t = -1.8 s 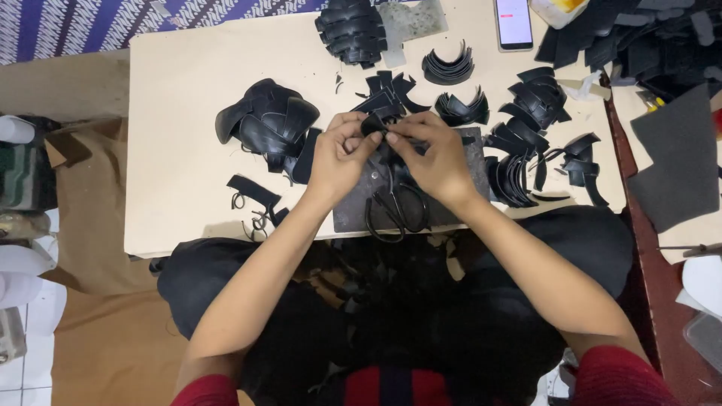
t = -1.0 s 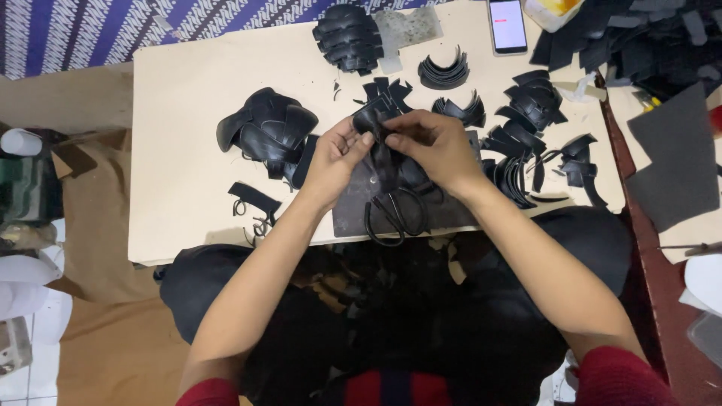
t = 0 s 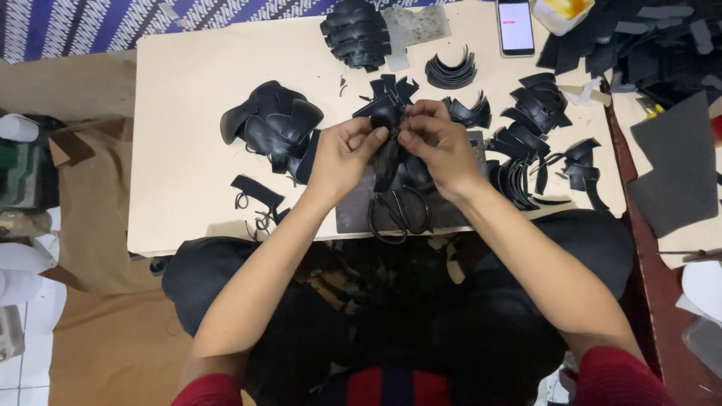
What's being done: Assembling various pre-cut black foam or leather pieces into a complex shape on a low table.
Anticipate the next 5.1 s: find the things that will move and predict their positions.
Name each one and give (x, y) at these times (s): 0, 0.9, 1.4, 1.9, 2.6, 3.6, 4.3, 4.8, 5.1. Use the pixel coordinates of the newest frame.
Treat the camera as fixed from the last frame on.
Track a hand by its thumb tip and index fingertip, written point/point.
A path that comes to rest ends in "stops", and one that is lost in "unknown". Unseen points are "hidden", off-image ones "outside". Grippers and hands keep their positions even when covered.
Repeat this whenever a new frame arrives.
left hand: (382, 134)/(383, 134) (397, 138)/(400, 126) (400, 143)/(395, 126) (399, 142)/(395, 123) (381, 132)/(381, 125) (374, 130)/(378, 131) (385, 139)/(382, 137) (384, 141)/(378, 142) (379, 128)/(372, 128)
right hand: (400, 131)/(401, 132) (397, 131)/(405, 132) (401, 131)/(406, 128) (404, 131)/(404, 126) (444, 102)/(409, 119) (399, 133)/(403, 125) (406, 135)/(409, 126) (405, 130)/(406, 121) (408, 123)/(409, 111)

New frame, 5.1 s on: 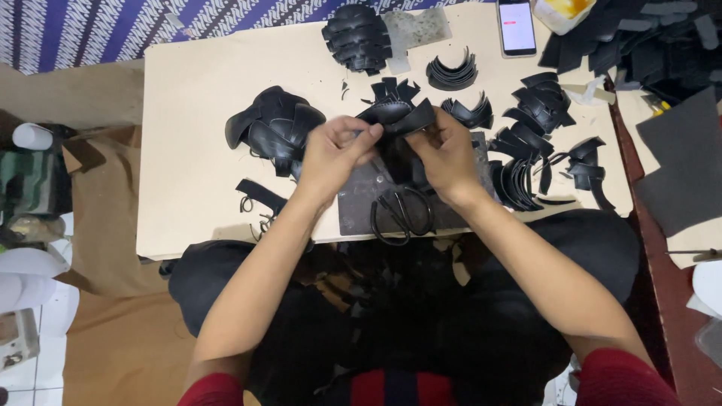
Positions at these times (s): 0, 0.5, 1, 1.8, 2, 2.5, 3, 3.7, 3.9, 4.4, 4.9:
black layered leather assembly: (396, 132) (391, 133) (395, 136) (395, 138) (392, 139) (387, 144) (383, 154) (394, 129) stops
left hand: (377, 132)/(370, 133) (385, 141)/(371, 143) (383, 142)/(372, 150) (384, 144)/(373, 147) (394, 137)/(384, 133) (376, 141)/(376, 142) (374, 146)/(376, 146) (382, 134)/(380, 134) (372, 126)/(365, 128) (376, 132)/(363, 136) (391, 149)/(377, 121)
right hand: (406, 127)/(407, 114) (404, 133)/(411, 119) (398, 133)/(398, 131) (404, 137)/(403, 134) (397, 139)/(398, 132) (393, 140)/(403, 145) (384, 144)/(398, 151) (409, 123)/(419, 115) (409, 121)/(424, 114) (416, 116)/(430, 117) (408, 122)/(427, 125)

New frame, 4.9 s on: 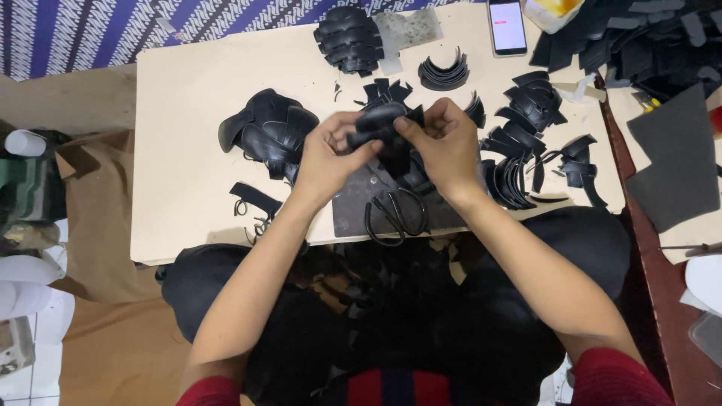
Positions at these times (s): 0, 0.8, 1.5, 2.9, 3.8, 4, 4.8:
black layered leather assembly: (385, 130) (386, 147) (396, 158) (371, 125) (369, 121) (364, 122) (356, 126)
curved black leather strip: hidden hidden (524, 135) (496, 135) (414, 129) (403, 140) (392, 145)
left hand: (384, 148)/(369, 120) (377, 145)/(374, 140) (377, 152)/(378, 149) (357, 127)/(355, 134) (375, 141)/(366, 133) (379, 143)/(374, 136) (367, 143)/(358, 130)
right hand: (400, 120)/(420, 123) (394, 136)/(394, 129) (411, 142)/(407, 131) (492, 147)/(490, 134) (414, 144)/(424, 101) (377, 157)/(392, 118) (370, 145)/(372, 136)

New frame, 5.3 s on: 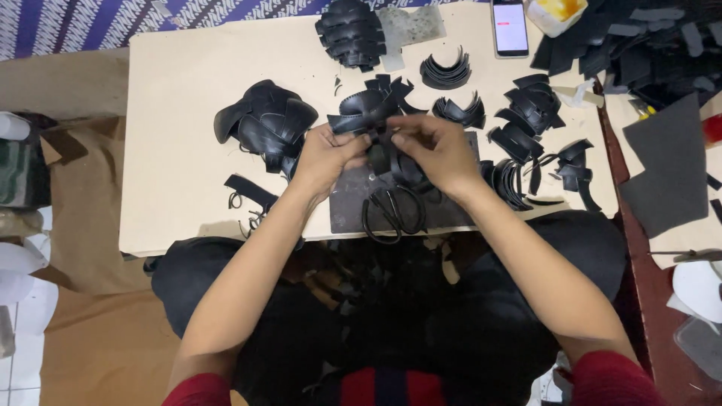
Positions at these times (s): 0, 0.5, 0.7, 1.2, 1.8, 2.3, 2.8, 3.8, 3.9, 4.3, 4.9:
black layered leather assembly: (368, 118) (367, 116) (369, 116) (377, 114) (378, 120) (378, 121) (378, 119) (381, 107) stops
curved black leather strip: (404, 138) (403, 137) (404, 140) (409, 135) (412, 140) (406, 143) (401, 143) (399, 133) (401, 125) (399, 124) (385, 121)
left hand: (378, 139)/(372, 127) (377, 137)/(370, 131) (381, 136)/(374, 130) (377, 139)/(381, 132) (381, 145)/(380, 139) (371, 146)/(370, 149) (371, 147)/(373, 141) (375, 135)/(376, 128) (368, 132)/(369, 124) (364, 127)/(364, 126) (358, 120)/(361, 132)
right hand: (397, 139)/(388, 121) (388, 137)/(390, 125) (389, 139)/(385, 129) (386, 133)/(390, 125) (389, 134)/(391, 134) (381, 140)/(388, 137) (387, 141)/(387, 135) (410, 122)/(395, 120) (426, 105)/(404, 116) (391, 134)/(393, 132) (392, 131)/(393, 123)

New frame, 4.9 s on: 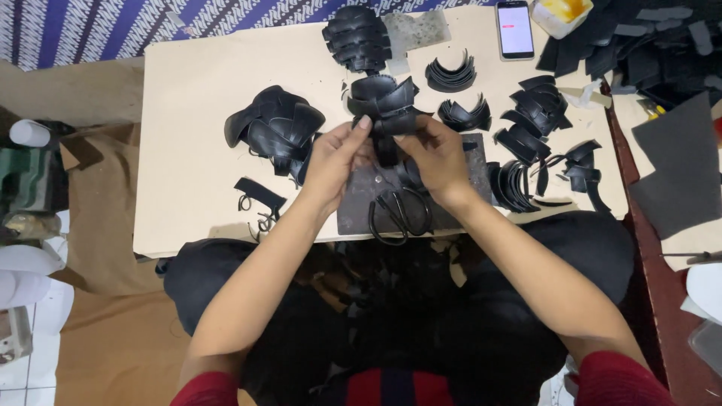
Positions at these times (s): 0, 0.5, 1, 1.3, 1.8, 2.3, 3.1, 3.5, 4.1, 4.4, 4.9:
black layered leather assembly: (382, 109) (381, 113) (371, 116) (378, 123) (378, 134) (379, 137) (390, 146) (387, 133) (380, 129) (374, 120) (381, 126)
curved black leather strip: (390, 124) (387, 126) (374, 130) (380, 138) (378, 146) (381, 150) (390, 156) (386, 147) (379, 141) (372, 132) (380, 138)
left hand: (364, 124)/(367, 136) (367, 127)/(366, 143) (383, 131)/(376, 130) (379, 127)/(376, 128) (395, 149)/(384, 146) (393, 154)/(386, 151) (391, 160)/(375, 155) (391, 163)/(381, 147) (386, 154)/(376, 135) (376, 148)/(363, 126) (387, 151)/(376, 134)
right hand: (397, 134)/(399, 126) (399, 127)/(398, 120) (397, 132)/(385, 129) (392, 137)/(404, 137) (403, 145)/(402, 142) (488, 150)/(500, 147) (585, 126)/(582, 120) (572, 107)/(570, 100) (538, 96)/(547, 85) (545, 93)/(571, 67) (521, 152)/(521, 147)

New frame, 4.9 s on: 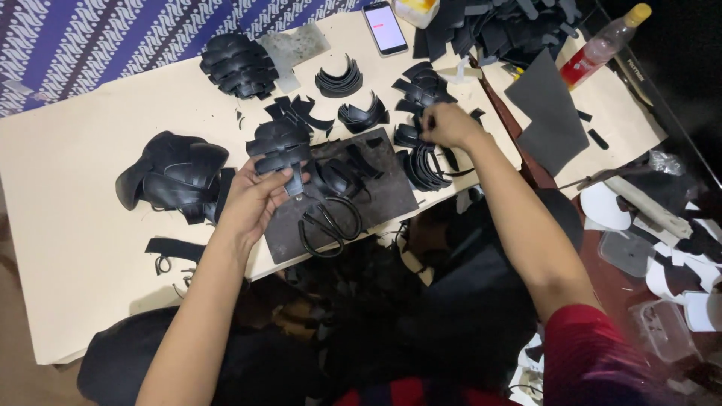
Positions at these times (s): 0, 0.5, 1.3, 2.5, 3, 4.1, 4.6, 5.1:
black layered leather assembly: (281, 149) (279, 147) (279, 149) (266, 136) (283, 137) (260, 133) (263, 145) (280, 146)
curved black leather strip: (283, 160) (281, 158) (281, 160) (275, 147) (291, 147) (270, 143) (271, 153) (284, 157)
short curved black leather strip: (411, 108) (411, 108) (414, 105) (305, 151) (314, 161) (310, 159) (406, 92) (473, 118)
left hand: (294, 171)/(279, 157) (291, 172)/(278, 157) (294, 170)/(280, 159) (291, 155)/(284, 148) (294, 170)/(284, 161) (286, 153)/(269, 144) (277, 162)/(262, 153) (292, 170)/(279, 153)
right hand: (424, 137)/(423, 132) (427, 113)/(440, 104) (433, 110)/(434, 99) (290, 160)/(296, 141) (292, 163)/(295, 157) (287, 165)/(289, 143) (403, 100)/(405, 83) (486, 122)/(468, 115)

